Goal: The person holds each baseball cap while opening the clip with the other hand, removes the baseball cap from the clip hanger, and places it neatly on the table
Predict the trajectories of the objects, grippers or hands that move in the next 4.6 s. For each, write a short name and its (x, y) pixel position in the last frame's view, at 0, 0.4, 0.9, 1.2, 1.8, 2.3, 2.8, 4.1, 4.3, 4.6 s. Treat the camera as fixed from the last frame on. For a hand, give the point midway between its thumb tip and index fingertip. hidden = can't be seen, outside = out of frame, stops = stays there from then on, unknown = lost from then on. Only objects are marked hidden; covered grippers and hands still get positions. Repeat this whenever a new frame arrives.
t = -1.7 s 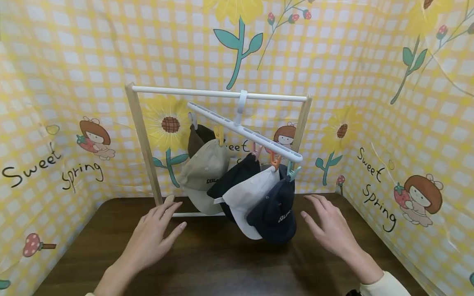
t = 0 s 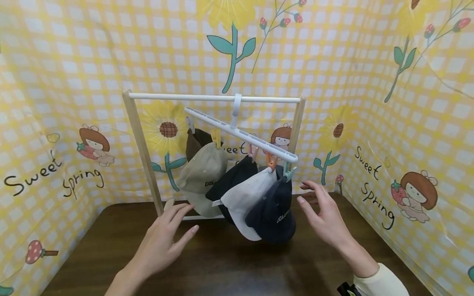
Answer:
left hand: (190, 215) (193, 215) (197, 218) (199, 221) (205, 222) (210, 223) (215, 224) (230, 226) (232, 227) (236, 228)
right hand: (291, 189) (289, 188) (286, 188) (286, 188) (283, 186) (280, 185) (281, 184) (277, 186) stops

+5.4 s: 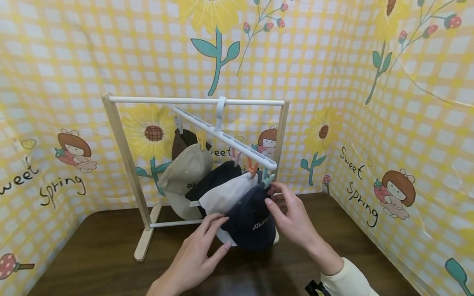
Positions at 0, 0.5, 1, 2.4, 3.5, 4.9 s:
navy baseball cap: (251, 220) (251, 223) (252, 227) (254, 230) stops
left hand: (223, 230) (225, 228) (228, 231) (233, 236) (234, 239) (237, 241)
right hand: (258, 192) (256, 193) (254, 193) (253, 190) (249, 190) (249, 187)

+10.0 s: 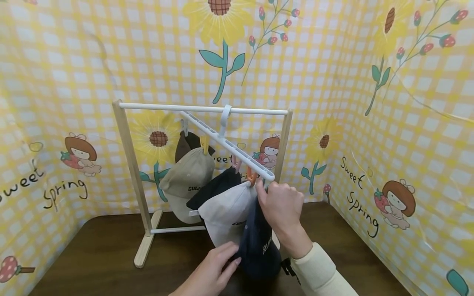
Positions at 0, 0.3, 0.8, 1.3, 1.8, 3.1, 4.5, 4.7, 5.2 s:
navy baseball cap: (259, 243) (256, 257) (255, 260) (258, 264) stops
left hand: (234, 258) (232, 264) (227, 270) (228, 281) (222, 269) (215, 223) (215, 215) (210, 211) (209, 210)

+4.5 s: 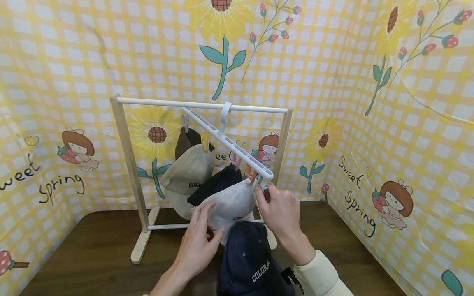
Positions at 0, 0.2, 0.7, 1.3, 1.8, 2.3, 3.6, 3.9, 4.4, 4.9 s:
white baseball cap: (230, 206) (230, 206) (230, 207) (234, 213) (234, 212) (234, 212) (234, 216) (235, 217) (234, 217) (232, 225)
left hand: (213, 213) (208, 208) (207, 208) (213, 221) (212, 224) (212, 226) (212, 231) stops
right hand: (252, 193) (252, 193) (252, 194) (253, 194) (254, 197) (247, 199) (242, 177) stops

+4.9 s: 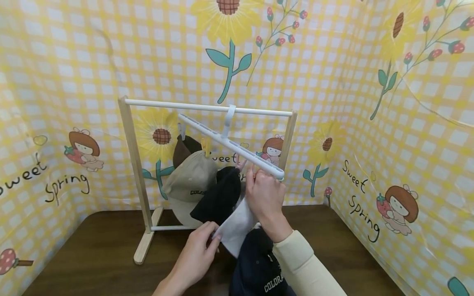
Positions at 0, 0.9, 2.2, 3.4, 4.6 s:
white baseball cap: (237, 227) (232, 246) (228, 249) stops
left hand: (215, 236) (209, 258) (197, 218) (189, 208) (197, 217)

